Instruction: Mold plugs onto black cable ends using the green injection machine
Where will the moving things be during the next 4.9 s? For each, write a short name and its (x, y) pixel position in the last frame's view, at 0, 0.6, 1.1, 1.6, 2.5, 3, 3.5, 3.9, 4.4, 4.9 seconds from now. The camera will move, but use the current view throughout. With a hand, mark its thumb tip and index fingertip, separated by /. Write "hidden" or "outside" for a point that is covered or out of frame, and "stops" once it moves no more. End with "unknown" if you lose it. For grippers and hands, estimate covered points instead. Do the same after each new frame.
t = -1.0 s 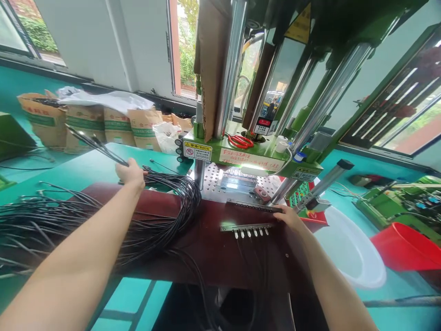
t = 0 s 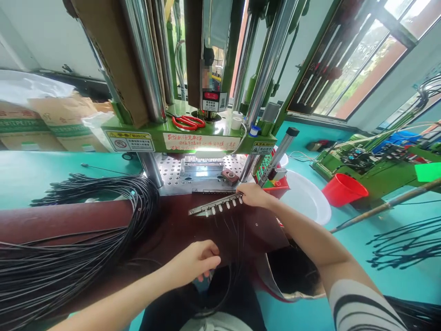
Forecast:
metal plug holder bar: (215, 204) (212, 162) hidden hidden hidden hidden hidden hidden hidden hidden
small bunch of black cables: (233, 237) (218, 189) (212, 181) (212, 183) (213, 186) (212, 186) (212, 189) (212, 188) stops
left hand: (220, 258)/(218, 258) (225, 190)/(226, 191) (214, 173)/(216, 174) (202, 168)/(201, 169) (199, 166)/(199, 166) (201, 164)/(202, 165) (205, 167)/(206, 168) unknown
right hand: (246, 195)/(237, 196) (223, 158)/(222, 156) unknown

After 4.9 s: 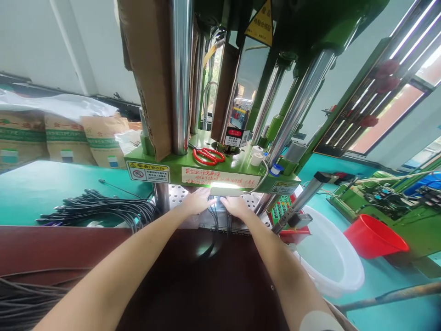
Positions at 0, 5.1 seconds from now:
small bunch of black cables: (220, 221) (201, 223)
left hand: (215, 200)/(214, 192) outside

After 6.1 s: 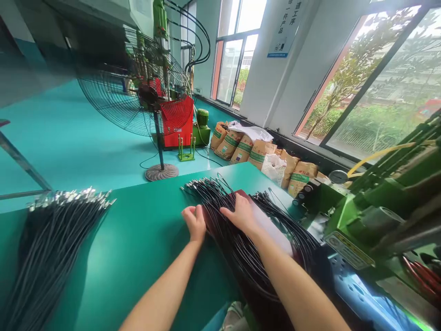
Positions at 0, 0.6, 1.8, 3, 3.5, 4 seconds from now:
large bundle of black cables: (248, 257) (243, 264) outside outside outside outside
left hand: (202, 206)/(197, 208) (187, 202)/(187, 203) (281, 230)/(302, 231) unknown
right hand: (223, 208)/(236, 194) (207, 198)/(211, 185) unknown

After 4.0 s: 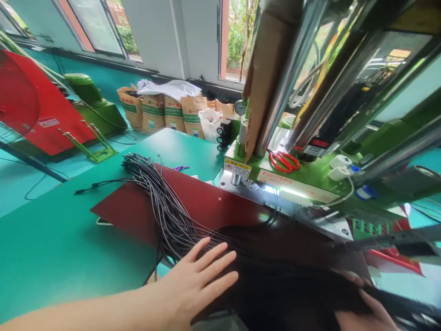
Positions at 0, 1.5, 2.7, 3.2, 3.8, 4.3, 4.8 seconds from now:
large bundle of black cables: (238, 271) (201, 225) (213, 227) (217, 238) (210, 233) (230, 253) (230, 253)
left hand: outside/(236, 271) (244, 267)/(252, 236) (290, 252)/(289, 240) (299, 279)/(297, 256) (292, 267)/(284, 248) (297, 248)/(287, 242) (290, 266)/(283, 258)
right hand: (360, 291)/(361, 284) (323, 314)/(311, 310) outside/(313, 310) (332, 270)/(326, 253) outside (329, 327)/(317, 309) (386, 284)/(368, 261)

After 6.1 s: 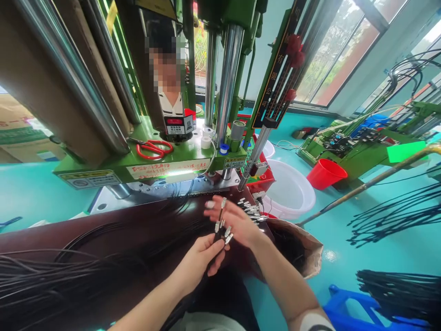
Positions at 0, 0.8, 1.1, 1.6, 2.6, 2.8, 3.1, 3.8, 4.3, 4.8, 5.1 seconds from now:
handful of metal-tipped black cables: (216, 244) (206, 247) (184, 238) (194, 239) (212, 241) (209, 236) (210, 235) (209, 237) (208, 235) (206, 236) (204, 236)
left hand: (227, 237)/(228, 248) (217, 225)/(217, 235) (195, 221)/(197, 229) (210, 229)/(206, 233) (232, 236)/(225, 240) (222, 226)/(218, 236) (225, 228)/(219, 235) (223, 229)/(218, 236) (220, 225)/(215, 232) (215, 223)/(213, 230) (203, 217)/(202, 223)
right hand: (221, 213)/(211, 200) (204, 219)/(193, 207) (223, 194)/(217, 192) (234, 228)/(228, 220) (233, 228)/(228, 217) (234, 226)/(229, 218) (234, 226)/(229, 218) (230, 230)/(226, 219) (232, 228)/(227, 218) (230, 232)/(225, 220) (233, 229)/(227, 219)

